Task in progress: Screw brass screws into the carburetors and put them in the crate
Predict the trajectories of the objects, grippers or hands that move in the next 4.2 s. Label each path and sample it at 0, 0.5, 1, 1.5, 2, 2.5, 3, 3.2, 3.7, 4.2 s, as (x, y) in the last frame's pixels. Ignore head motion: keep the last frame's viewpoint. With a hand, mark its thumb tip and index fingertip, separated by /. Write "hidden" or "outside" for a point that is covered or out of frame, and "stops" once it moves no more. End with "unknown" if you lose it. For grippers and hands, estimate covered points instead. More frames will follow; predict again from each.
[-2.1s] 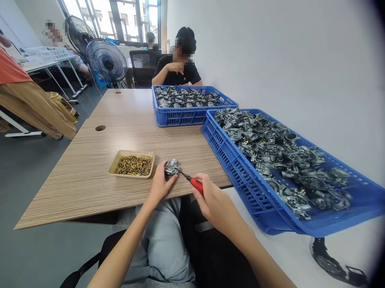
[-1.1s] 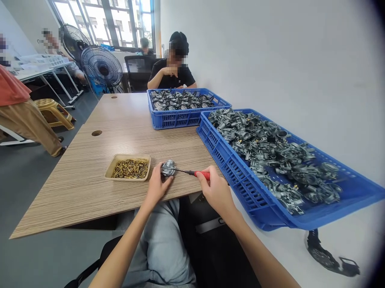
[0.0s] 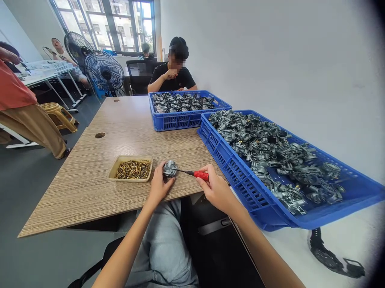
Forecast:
red-handled screwdriver: (196, 174) (197, 174) (195, 176) (196, 174) (194, 175) (193, 177) (197, 174) (208, 166) (200, 173) (182, 181)
right hand: (199, 178)/(200, 175) (199, 175)/(203, 177) (199, 179)/(198, 176) (200, 178)/(200, 174) (198, 179)/(198, 174) (195, 180)/(198, 179) (198, 174)/(203, 176) (211, 164)/(213, 167) (202, 169)/(204, 175) (180, 183)/(183, 187)

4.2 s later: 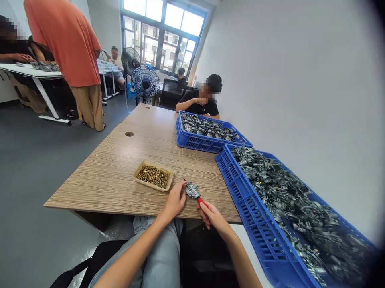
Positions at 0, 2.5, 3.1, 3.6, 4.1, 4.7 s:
red-handled screwdriver: (200, 202) outside outside (341, 242) (376, 255) outside
left hand: (184, 193)/(188, 183) (190, 196)/(192, 196) stops
right hand: (200, 203)/(198, 208) outside outside (340, 244)/(337, 241) (367, 252)/(371, 255) outside

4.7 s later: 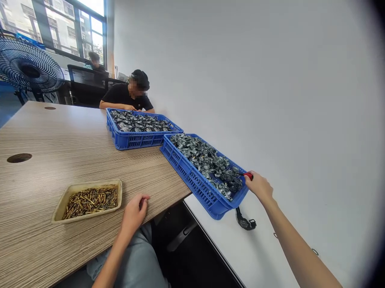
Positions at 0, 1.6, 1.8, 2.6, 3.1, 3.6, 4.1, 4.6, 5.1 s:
red-handled screwdriver: (247, 175) hidden hidden hidden (227, 174) (218, 165) (163, 190) (156, 197) (163, 194)
grey metal carburetor: hidden hidden hidden hidden (223, 165) (210, 151) (149, 179) (140, 191) (142, 189)
left hand: (146, 200)/(149, 199) (145, 200)/(149, 199) (146, 200)/(150, 199) (146, 200)/(149, 200) (146, 200)/(150, 199) (146, 200)/(150, 199) (154, 210)/(151, 215) stops

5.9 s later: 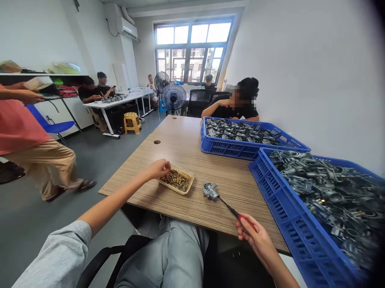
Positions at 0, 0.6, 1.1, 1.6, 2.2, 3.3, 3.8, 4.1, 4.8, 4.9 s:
left hand: (168, 170)/(170, 171) (165, 175)/(167, 176) (167, 170)/(169, 171) (169, 173)/(169, 175) (186, 174)/(186, 174) (206, 186)/(209, 189) stops

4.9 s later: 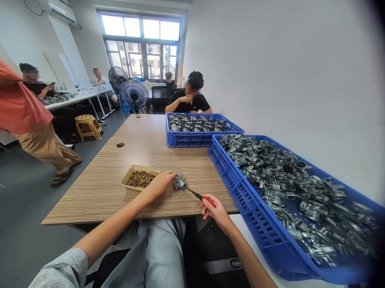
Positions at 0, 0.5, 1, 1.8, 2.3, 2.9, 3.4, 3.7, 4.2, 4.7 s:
red-handled screwdriver: (202, 198) (203, 197) (204, 197) (221, 193) (212, 200) (209, 200) stops
left hand: (174, 181)/(176, 182) (176, 184)/(177, 184) (179, 187)/(179, 186) (184, 189)/(185, 188) stops
right hand: (202, 200)/(201, 198) (204, 199)/(202, 197) (205, 198)/(203, 197) (222, 194)/(220, 194) (214, 203)/(211, 201) (210, 202)/(208, 201) (208, 201)/(207, 200) (208, 202)/(209, 202) (209, 203)/(210, 203) (209, 203)/(211, 200)

